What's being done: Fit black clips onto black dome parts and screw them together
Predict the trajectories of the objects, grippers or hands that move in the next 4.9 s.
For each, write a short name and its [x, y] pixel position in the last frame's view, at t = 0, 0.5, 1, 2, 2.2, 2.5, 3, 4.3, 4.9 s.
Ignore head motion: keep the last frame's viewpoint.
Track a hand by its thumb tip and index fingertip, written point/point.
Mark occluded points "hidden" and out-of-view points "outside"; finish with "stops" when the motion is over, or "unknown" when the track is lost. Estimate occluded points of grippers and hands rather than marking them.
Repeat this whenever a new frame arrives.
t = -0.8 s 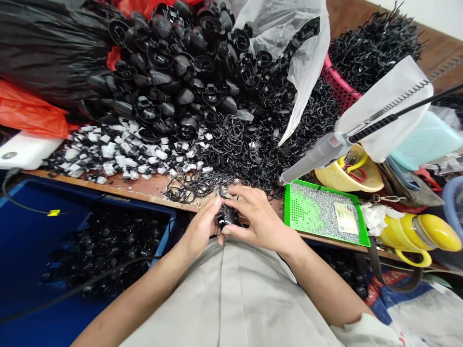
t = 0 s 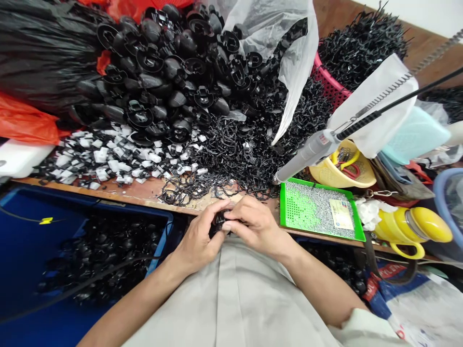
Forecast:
black plastic dome part: [219, 223] [233, 231] [235, 228] [236, 211] [234, 213] [229, 207] [240, 207] [280, 206] [279, 207]
gray electric screwdriver: [308, 155] [308, 155] [308, 155] [308, 155] [308, 155] [308, 155] [304, 151] [396, 179] [351, 171]
curved black plastic clip: hidden [236, 219] [239, 220] [237, 201] [235, 204] [230, 203] [243, 203] hidden hidden
left hand: [229, 229]/[230, 203] [236, 234]/[240, 221] [239, 231]/[245, 218] [241, 216]/[237, 201] [241, 219]/[239, 204] [234, 216]/[234, 196] [249, 213]/[244, 193] [290, 204]/[275, 198] [291, 204]/[275, 199]
right hand: [227, 225]/[225, 219] [243, 225]/[242, 227] [246, 227]/[245, 229] [251, 201]/[245, 197] [249, 202]/[245, 207] [246, 218]/[240, 213] [292, 169]/[296, 153] [341, 177]/[334, 176] [321, 176]/[328, 168]

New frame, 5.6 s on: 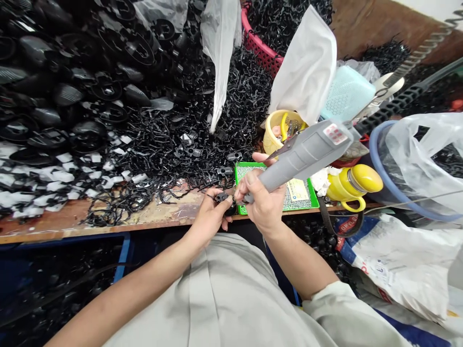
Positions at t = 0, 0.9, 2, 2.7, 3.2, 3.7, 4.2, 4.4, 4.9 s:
black plastic dome part: [226, 203] hidden [231, 213] [227, 213] stops
gray electric screwdriver: [299, 162] [292, 168] [299, 168] [299, 169] [293, 175] [300, 166] [291, 165] stops
right hand: [248, 175]/[249, 164] [258, 179]/[263, 172] [249, 180]/[260, 163] [246, 178]/[260, 159] [243, 182]/[258, 161] [248, 178]/[261, 158] [243, 177]/[252, 161] stops

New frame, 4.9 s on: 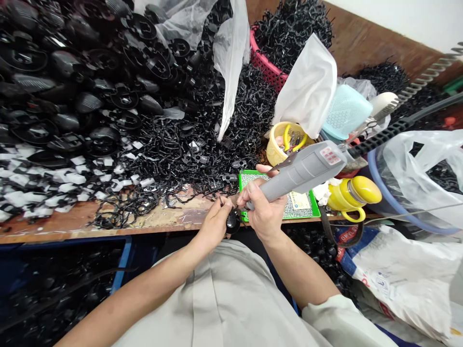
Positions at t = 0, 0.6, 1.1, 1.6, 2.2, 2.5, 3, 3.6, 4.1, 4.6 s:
black plastic dome part: [232, 220] [233, 218] [233, 219] [234, 220] [232, 214] [231, 211] [231, 211] [231, 215] [137, 260] hidden
gray electric screwdriver: [297, 174] [307, 172] [294, 172] [289, 174] [294, 174] [294, 175] [304, 168] [280, 178] [254, 203] [234, 167]
right hand: [251, 184]/[259, 169] [256, 184]/[265, 168] [250, 184]/[258, 170] [244, 188]/[250, 181] [262, 182]/[268, 175] [262, 183]/[267, 177] [262, 176]/[263, 165] [234, 187]/[244, 181] [241, 197]/[246, 180] [213, 183]/[226, 167]

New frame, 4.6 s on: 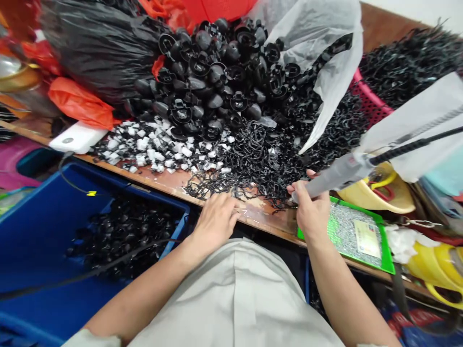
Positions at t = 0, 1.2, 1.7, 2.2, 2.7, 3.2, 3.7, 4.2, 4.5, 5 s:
gray electric screwdriver: [333, 177] [346, 164] stops
small white and black insert: hidden hidden hidden hidden [204, 166] [261, 194] [268, 203] [269, 203] [265, 203] [261, 202]
left hand: [232, 214]/[233, 210] [232, 173]/[232, 172] [405, 312]/[398, 316] outside [207, 166]/[203, 160] [262, 198]/[256, 188] [269, 210]/[267, 200] [268, 210]/[268, 199] [267, 209]/[264, 198] [260, 208]/[263, 198]
right hand: [303, 185]/[314, 175] [273, 194]/[268, 194] [208, 228]/[212, 235] [212, 239]/[216, 242] [276, 209]/[274, 202] [273, 198]/[270, 196] [277, 203]/[275, 203] [281, 205]/[278, 207] [273, 206]/[273, 208] [269, 207]/[268, 211]

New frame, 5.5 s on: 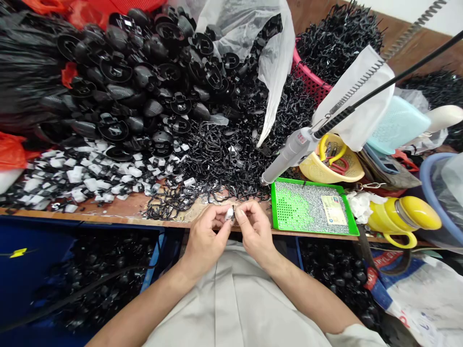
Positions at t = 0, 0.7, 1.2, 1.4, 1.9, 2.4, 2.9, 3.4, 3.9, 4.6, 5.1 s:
black plastic dome part: hidden hidden hidden hidden [155, 140] [224, 223] [226, 242] [215, 248] [209, 231] [209, 232] [207, 228]
small white and black insert: [231, 213] [224, 211] [224, 215] [219, 207] [234, 213] [239, 221] [228, 235] [217, 239] [206, 221] [206, 224] hidden
small black plastic clip: hidden hidden hidden hidden hidden hidden hidden hidden hidden [223, 217] [207, 218]
left hand: [230, 222]/[231, 211] [229, 218]/[231, 208] [227, 220]/[231, 210] [226, 214]/[227, 207] [170, 138]/[151, 130] [231, 228]/[228, 225] [226, 226]/[233, 227] [223, 245]/[227, 237] [212, 226]/[210, 217] stops
right hand: [238, 212]/[237, 216] [234, 215]/[226, 213] [234, 216]/[227, 216] [226, 220]/[219, 206] [234, 222]/[238, 211] [237, 231]/[244, 216] [231, 247]/[231, 230] [221, 251]/[216, 233] [241, 216]/[233, 212] [226, 219]/[223, 221] [218, 235]/[207, 235]

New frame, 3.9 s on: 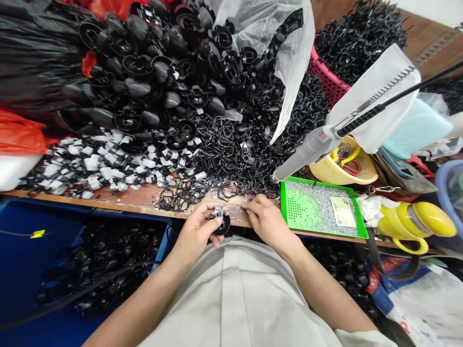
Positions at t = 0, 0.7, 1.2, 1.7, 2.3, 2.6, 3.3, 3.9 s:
black plastic dome part: [221, 223] [220, 223] [220, 220] [225, 230] [228, 212] [227, 210] [233, 223] [230, 235]
small black plastic clip: hidden [233, 210] [220, 210] [221, 222] [226, 207] [225, 204] [231, 214] hidden
curved black plastic clip: hidden hidden hidden [231, 202] [236, 196] [233, 199] [231, 207] [222, 218]
left hand: [224, 218]/[222, 210] [226, 222]/[218, 212] [225, 218]/[220, 209] [232, 227]/[225, 219] [231, 215]/[230, 202] [231, 214]/[231, 200] [238, 221]/[233, 213] [230, 222]/[230, 226]
right hand: [250, 211]/[242, 207] [236, 212]/[232, 215] [230, 227]/[219, 226] [241, 196]/[237, 196] [239, 202]/[241, 202] [238, 200]/[239, 198] [238, 205]/[246, 216] [235, 219]/[245, 231]

